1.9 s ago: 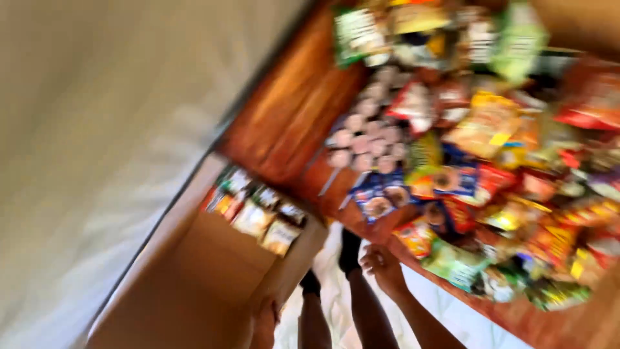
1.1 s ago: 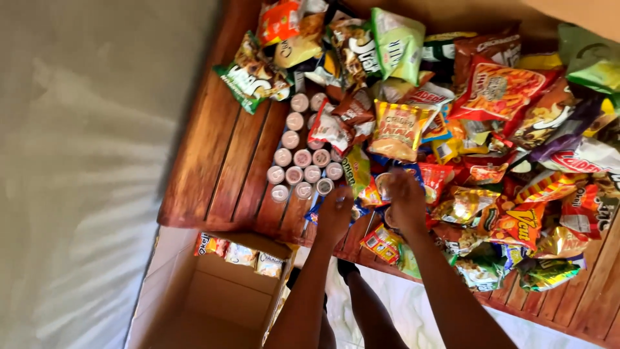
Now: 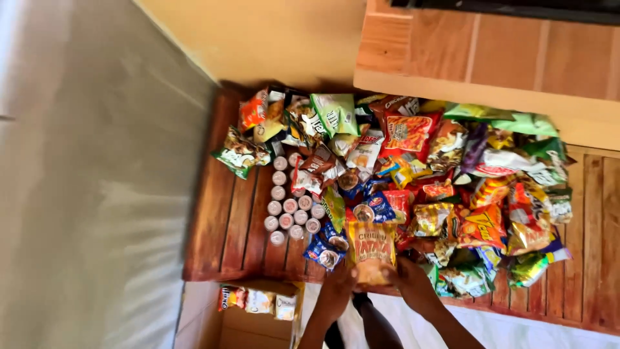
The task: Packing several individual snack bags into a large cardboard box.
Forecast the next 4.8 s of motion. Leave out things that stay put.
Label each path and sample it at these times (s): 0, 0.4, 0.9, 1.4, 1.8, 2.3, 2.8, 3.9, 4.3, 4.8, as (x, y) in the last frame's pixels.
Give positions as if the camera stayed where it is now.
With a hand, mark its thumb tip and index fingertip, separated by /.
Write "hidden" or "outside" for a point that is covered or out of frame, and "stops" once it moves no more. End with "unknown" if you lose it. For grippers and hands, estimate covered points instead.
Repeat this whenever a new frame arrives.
yellow Crispy Patata snack bag: (372, 252) outside outside outside outside outside outside outside outside outside
left hand: (355, 267)/(355, 258) outside outside outside outside outside outside outside outside outside
right hand: (383, 267)/(387, 266) outside/(400, 335) outside outside outside outside outside outside outside outside

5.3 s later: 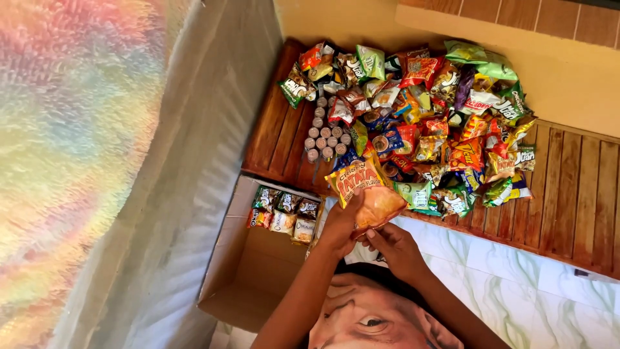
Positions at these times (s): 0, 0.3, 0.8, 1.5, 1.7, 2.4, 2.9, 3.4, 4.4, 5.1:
yellow Crispy Patata snack bag: (365, 191) (360, 185) (369, 186) (363, 191) (361, 199) (364, 205) (375, 226) (369, 222) (382, 209) (386, 196)
left hand: (358, 190)/(371, 195) (356, 186)/(357, 179) (359, 183)/(361, 177) (354, 191)/(360, 185) (364, 207)/(357, 187) (390, 234)/(359, 184) (374, 239)/(380, 215) (370, 230)/(373, 203) (369, 216)/(374, 191) (367, 218)/(363, 208)
right hand: (371, 233)/(364, 233) (377, 227)/(365, 230) (374, 225)/(368, 222) (393, 220)/(380, 218) (404, 217)/(385, 210) (381, 198)/(376, 193) (386, 192)/(384, 190) (382, 202)/(390, 183) (385, 166)/(396, 170) (406, 161)/(403, 168)

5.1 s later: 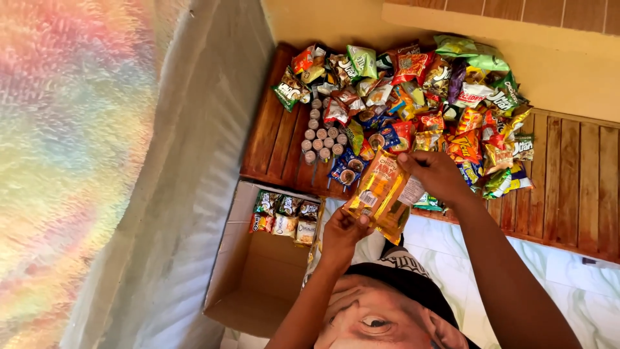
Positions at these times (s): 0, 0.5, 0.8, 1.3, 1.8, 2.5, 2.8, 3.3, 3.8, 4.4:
yellow Crispy Patata snack bag: (384, 194) (397, 183) (441, 176) (528, 168) (547, 171) (420, 216) (354, 239) (275, 219) (247, 177) (243, 172)
left hand: (365, 217)/(361, 207) (373, 207)/(371, 206) (376, 201)/(367, 192) (401, 197)/(413, 199) (420, 202)/(426, 209) (350, 215)/(364, 212) (328, 225)/(342, 210) (291, 229)/(304, 223) (267, 199)/(275, 199) (274, 191)/(278, 189)
right hand: (401, 159)/(399, 165) (414, 148)/(412, 159) (433, 151)/(425, 140) (467, 145)/(466, 140) (473, 130)/(466, 142) (414, 173)/(416, 181) (385, 171)/(386, 181) (321, 185)/(321, 185) (266, 168)/(271, 167) (269, 176)/(267, 168)

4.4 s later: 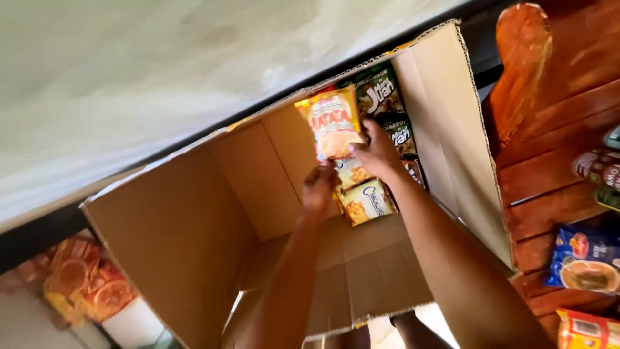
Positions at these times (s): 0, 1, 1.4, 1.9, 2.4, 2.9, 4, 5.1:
yellow Crispy Patata snack bag: (332, 121) (247, 198) stops
cream Cracklings snack bag: (352, 171) (352, 175) (354, 167) (276, 240) stops
cream Cracklings snack bag: (366, 203) (366, 203) (366, 203) (358, 202) (360, 201) (296, 274) stops
left hand: (323, 164)/(330, 168) (314, 165)/(316, 168) (333, 164)/(334, 161) (335, 193)/(334, 194) (325, 186)/(332, 191) (305, 197)/(315, 200) (298, 316)/(299, 305) (604, 255)/(591, 242)
right hand: (348, 146)/(356, 124) (352, 190)/(354, 171) (364, 176)/(360, 161) (367, 188)/(364, 176) (373, 194)/(379, 184) (371, 188)/(378, 183) outside/(418, 348) (610, 301)/(600, 282)

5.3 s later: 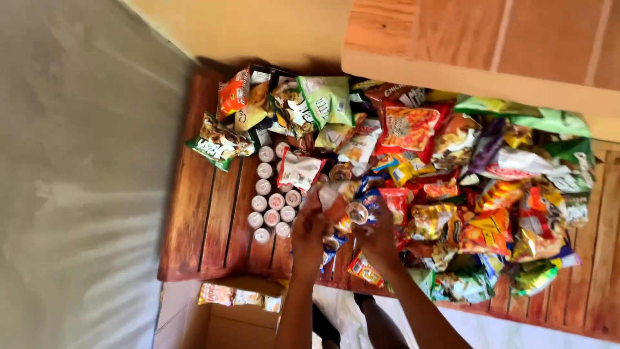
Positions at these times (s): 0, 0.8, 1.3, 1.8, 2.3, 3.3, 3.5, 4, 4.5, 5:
brown Mang Juan chicharron bag: (334, 202) outside outside outside outside outside outside outside outside outside
left hand: (321, 217)/(322, 210) outside outside outside outside outside outside outside outside outside
right hand: (356, 225)/(373, 200) outside outside outside outside outside outside outside outside outside

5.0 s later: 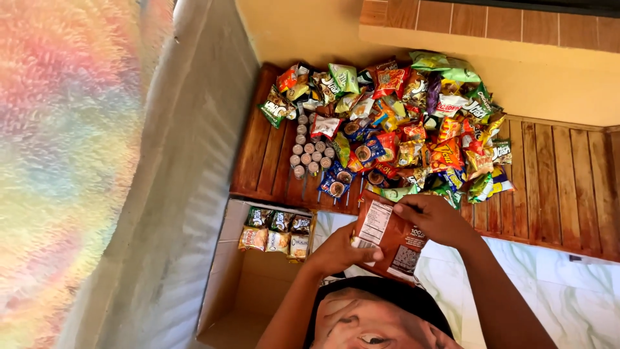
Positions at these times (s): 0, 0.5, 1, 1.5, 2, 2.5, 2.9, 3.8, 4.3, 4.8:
brown Mang Juan chicharron bag: (389, 236) (403, 239) (380, 219) (385, 211) (386, 193) (412, 188) (406, 195) (405, 225) (400, 221) (376, 220)
left hand: (381, 253)/(381, 232) (394, 260)/(390, 233) (375, 240)/(367, 215) (374, 230)/(363, 213) (395, 228)/(396, 228) (415, 234)/(383, 210) (392, 220)/(387, 206) (370, 230)/(376, 220) (364, 233)/(367, 216) (366, 244)/(355, 225)
right hand: (395, 208)/(399, 214) (385, 199)/(386, 199) (393, 198)/(398, 202) (397, 186)/(399, 190) (409, 172)/(409, 175) (423, 163)/(421, 165) (416, 168)/(403, 167) (392, 192)/(392, 191) (378, 179)/(381, 180) (379, 184)/(380, 180)

